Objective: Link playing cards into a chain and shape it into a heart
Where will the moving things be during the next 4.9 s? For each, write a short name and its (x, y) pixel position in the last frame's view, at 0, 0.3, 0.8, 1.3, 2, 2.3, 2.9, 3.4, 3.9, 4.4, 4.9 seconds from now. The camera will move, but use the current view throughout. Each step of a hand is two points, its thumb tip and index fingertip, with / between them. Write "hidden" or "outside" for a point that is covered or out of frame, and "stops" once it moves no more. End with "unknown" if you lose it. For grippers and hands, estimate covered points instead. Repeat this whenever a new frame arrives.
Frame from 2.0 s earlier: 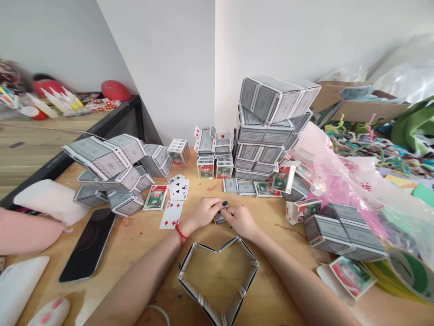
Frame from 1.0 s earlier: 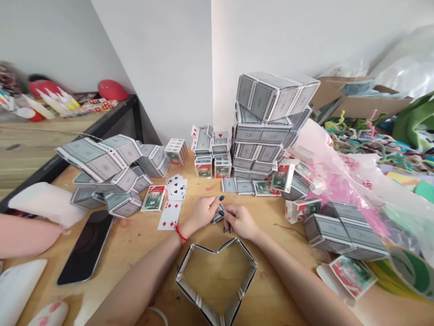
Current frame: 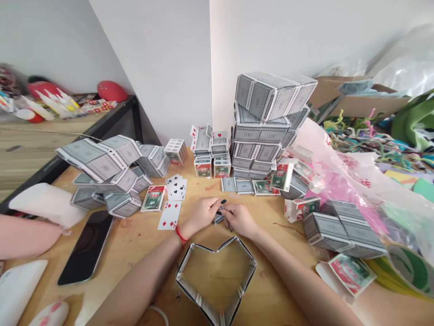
folded grey-backed playing card with black pips: (218, 216) (219, 207) (221, 203) (224, 197) (223, 199) (223, 199) (220, 199) hidden hidden hidden hidden
left hand: (221, 202)/(215, 213) (218, 198)/(220, 204) (217, 198)/(217, 203) (221, 201)/(218, 207) (221, 200)/(219, 203) (220, 201)/(221, 192) (215, 196)/(216, 192) (213, 194)/(216, 193) (217, 197)/(218, 198) (215, 194)/(216, 200) (217, 202)/(220, 205)
right hand: (220, 210)/(227, 224) (222, 203)/(225, 215) (223, 203)/(225, 210) (227, 199)/(227, 205) (228, 200)/(226, 204) (229, 201)/(226, 207) (226, 205)/(226, 209) (229, 208)/(225, 206) (228, 202)/(225, 205) (231, 198)/(226, 196) (227, 201)/(230, 202)

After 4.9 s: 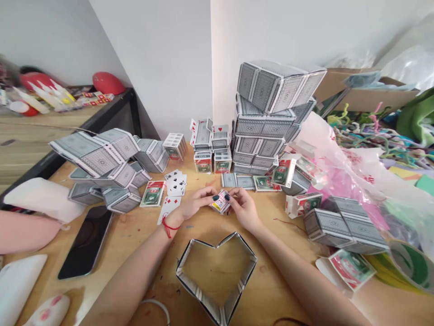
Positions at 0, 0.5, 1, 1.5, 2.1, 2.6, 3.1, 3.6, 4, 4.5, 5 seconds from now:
folded grey-backed playing card with black pips: hidden (218, 205) (221, 206) (216, 199) (217, 200) (219, 201) (221, 207) (222, 209) (220, 194) (223, 198) (222, 199)
folded playing card with colourful picture face: (221, 201) (224, 202) (228, 199) (230, 194) (232, 194) (229, 190) (226, 194) (228, 195) (231, 194) (229, 196) (228, 197)
left hand: (217, 198)/(220, 201) (220, 203)/(220, 205) (223, 206)/(221, 208) (217, 198)/(217, 201) (218, 202)/(222, 201) (221, 204)/(221, 202) (223, 211)/(218, 209) (224, 214)/(218, 210) (222, 204)/(218, 195) (225, 209)/(226, 186) (223, 208)/(226, 187)
right hand: (228, 196)/(230, 197) (229, 199)/(228, 200) (231, 196)/(231, 199) (238, 190)/(239, 190) (240, 189)/(241, 189) (233, 193)/(227, 198) (231, 194)/(228, 202) (231, 195)/(224, 193) (234, 192)/(230, 181) (230, 194)/(227, 185) (230, 195)/(226, 187)

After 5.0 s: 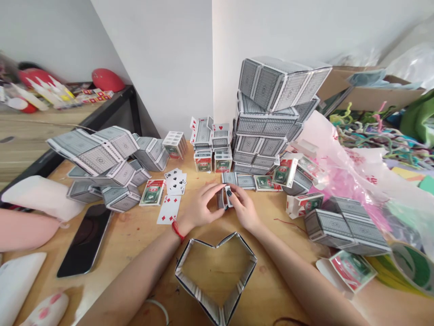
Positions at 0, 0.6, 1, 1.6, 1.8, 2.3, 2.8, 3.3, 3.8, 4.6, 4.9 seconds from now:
folded grey-backed playing card with black pips: (222, 198) (224, 198) (224, 199) (224, 198) (225, 198) (227, 200) (228, 202) (228, 203) (229, 205) (231, 194) (227, 199)
left hand: (223, 207)/(227, 186) (225, 207)/(227, 186) (226, 208)/(227, 186) (228, 207)/(228, 187) (228, 206)/(228, 188) (228, 209)/(227, 188) (227, 211)/(231, 192) (230, 216)/(232, 191) (230, 218)/(233, 195) (220, 205)/(223, 189) (227, 209)/(226, 185)
right hand: (230, 194)/(226, 186) (229, 195)/(227, 187) (228, 195)/(227, 188) (227, 195)/(226, 187) (228, 195)/(226, 186) (226, 197)/(230, 189) (228, 199)/(235, 190) (230, 198)/(236, 191) (229, 203)/(224, 196) (224, 206)/(230, 186) (225, 208)/(224, 191)

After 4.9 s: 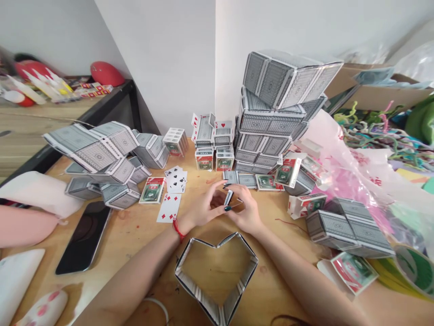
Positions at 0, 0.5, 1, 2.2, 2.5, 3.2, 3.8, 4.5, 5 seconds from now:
left hand: (229, 209)/(227, 184) (229, 213)/(232, 193) (226, 214)/(230, 199) (226, 207)/(225, 186) (226, 206)/(225, 185) (224, 200)/(226, 184) (223, 199)/(226, 183) (220, 199)/(228, 184) (226, 203)/(231, 188)
right hand: (226, 207)/(226, 191) (228, 208)/(222, 193) (227, 208)/(222, 192) (229, 201)/(231, 185) (230, 201)/(233, 185) (229, 199)/(228, 184) (229, 195)/(226, 184) (229, 194)/(231, 205) (229, 198)/(228, 200)

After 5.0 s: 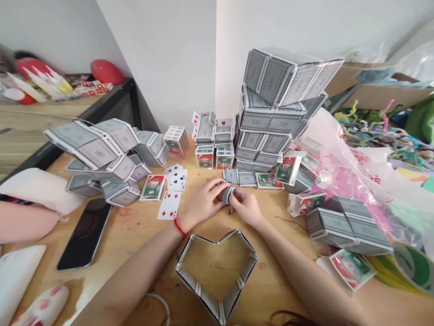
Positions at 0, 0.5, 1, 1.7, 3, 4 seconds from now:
left hand: (226, 200)/(231, 185) (225, 200)/(231, 184) (224, 200)/(230, 184) (225, 202)/(231, 185) (226, 200)/(229, 182) (227, 201)/(225, 203)
right hand: (228, 196)/(228, 198) (229, 196)/(229, 200) (228, 195)/(231, 203) (229, 194)/(235, 205) (227, 195)/(232, 201) (223, 207)/(227, 211)

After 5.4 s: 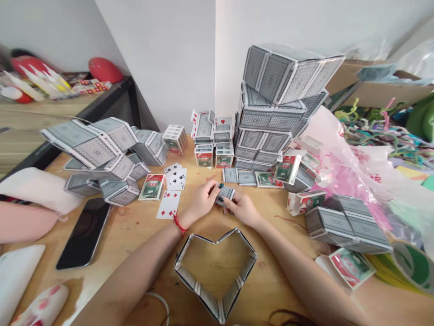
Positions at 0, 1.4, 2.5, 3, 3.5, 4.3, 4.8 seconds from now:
folded grey-backed playing card with black pips: (226, 196) (225, 196) (218, 187) (221, 192) (220, 191) (211, 185) (208, 181)
left hand: (219, 187)/(217, 194) (220, 190)/(216, 198) (212, 184)/(212, 177) (216, 186)/(218, 177) (221, 193)/(223, 181) (216, 189)/(216, 175) (196, 181)/(191, 167)
right hand: (222, 199)/(226, 210) (230, 189)/(228, 204) (240, 189)/(234, 181) (234, 191)/(230, 182) (235, 190)/(236, 179) (242, 189)/(237, 181) (241, 189)/(236, 186)

